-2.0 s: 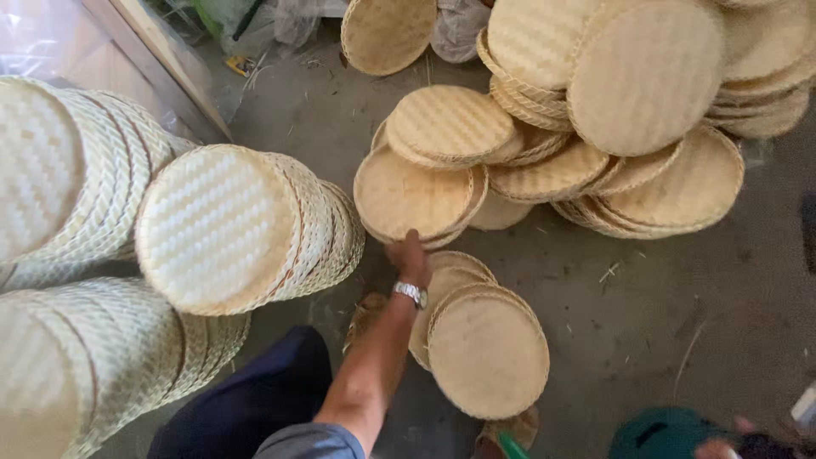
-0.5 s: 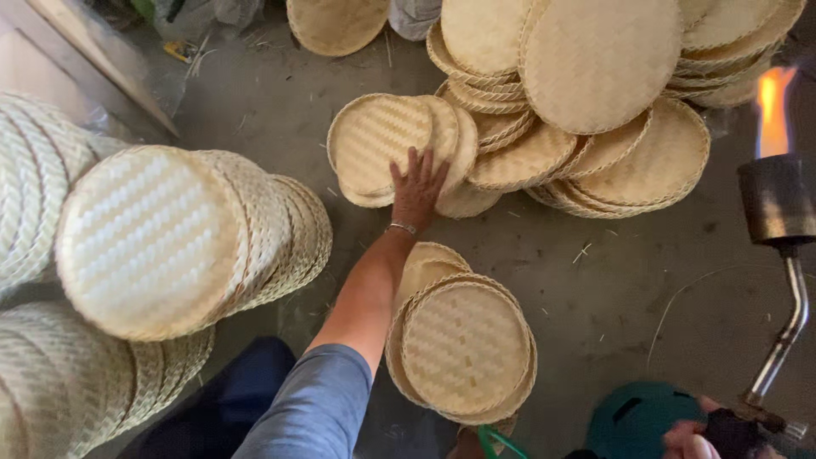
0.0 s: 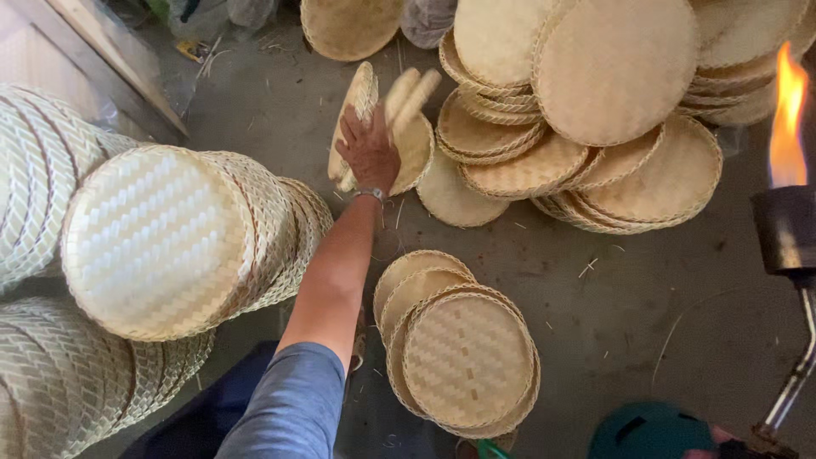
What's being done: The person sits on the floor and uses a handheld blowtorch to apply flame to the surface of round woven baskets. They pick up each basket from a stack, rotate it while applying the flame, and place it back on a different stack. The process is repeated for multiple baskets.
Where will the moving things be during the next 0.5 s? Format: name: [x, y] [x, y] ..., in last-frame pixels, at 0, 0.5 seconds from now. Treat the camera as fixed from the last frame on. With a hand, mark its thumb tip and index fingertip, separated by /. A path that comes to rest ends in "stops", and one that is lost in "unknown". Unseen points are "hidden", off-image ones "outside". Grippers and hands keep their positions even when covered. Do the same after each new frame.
round woven basket: [354, 121] [359, 77]
left hand: [385, 141]/[376, 106] [333, 125]/[306, 89]

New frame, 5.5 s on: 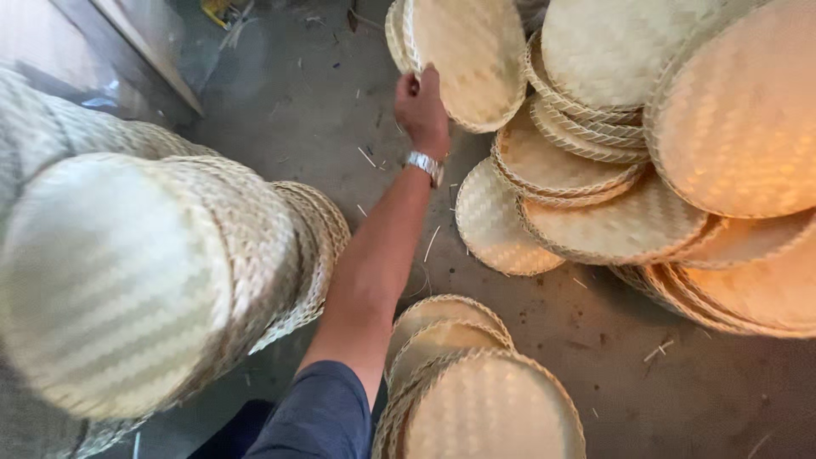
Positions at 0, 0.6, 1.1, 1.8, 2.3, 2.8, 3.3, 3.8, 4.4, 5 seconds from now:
round woven basket: [464, 57] [577, 358] outside [545, 342] [489, 286] [510, 344] [515, 379] [528, 395] [526, 424] [505, 456]
left hand: [427, 63]/[430, 80] [480, 351]/[488, 348] outside [419, 408]/[429, 373] [376, 379]/[385, 348] [363, 407]/[372, 376] [353, 419]/[363, 384] [351, 415]/[358, 387] [352, 428]/[353, 387] [349, 437]/[348, 392]

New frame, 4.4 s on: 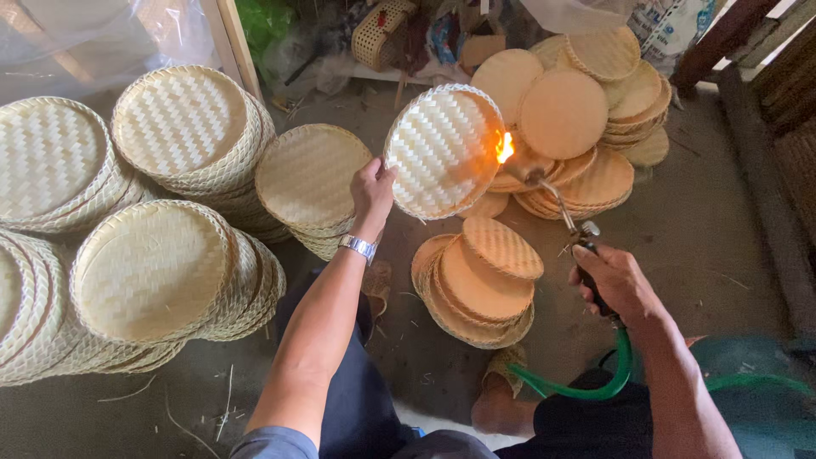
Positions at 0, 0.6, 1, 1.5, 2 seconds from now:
handheld blowtorch: [570, 223] [567, 215] [565, 215] [534, 205] [581, 225]
round woven basket: [445, 152] [443, 171] [444, 175] [450, 187] [452, 138]
left hand: [395, 168]/[394, 160] [395, 169]/[393, 161] [396, 170]/[395, 159] [411, 175]/[407, 165] [409, 181]/[404, 170]
right hand: [581, 246]/[577, 275] [580, 242]/[575, 270] [574, 239]/[571, 267] [540, 231]/[542, 261] [564, 259]/[561, 269]

